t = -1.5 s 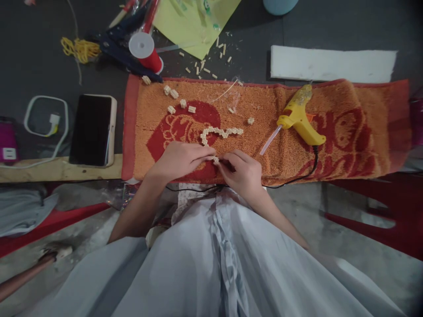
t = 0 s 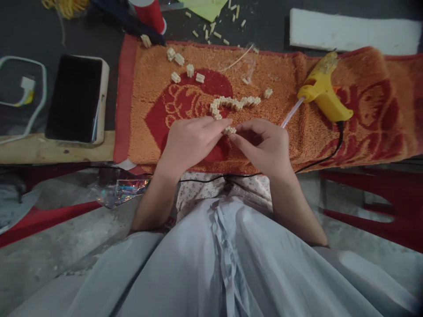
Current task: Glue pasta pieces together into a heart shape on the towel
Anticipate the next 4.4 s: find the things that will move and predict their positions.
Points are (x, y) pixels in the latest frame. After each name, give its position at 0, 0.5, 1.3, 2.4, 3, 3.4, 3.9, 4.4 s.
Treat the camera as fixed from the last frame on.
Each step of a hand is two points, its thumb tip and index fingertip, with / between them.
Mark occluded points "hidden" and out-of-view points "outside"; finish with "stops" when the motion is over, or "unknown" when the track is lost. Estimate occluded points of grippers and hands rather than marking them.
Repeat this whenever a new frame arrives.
left hand: (221, 131)/(229, 122) (221, 130)/(226, 125) (217, 134)/(222, 129) (208, 143)/(210, 141) (209, 125)/(207, 121) (215, 131)/(202, 132) (218, 131)/(202, 137) (218, 134)/(204, 139)
right hand: (230, 135)/(232, 135) (230, 134)/(231, 136) (230, 137)/(231, 137) (236, 142)/(231, 139) (250, 140)/(242, 139) (239, 144)/(227, 142) (238, 145)/(226, 143) (241, 143)/(226, 144)

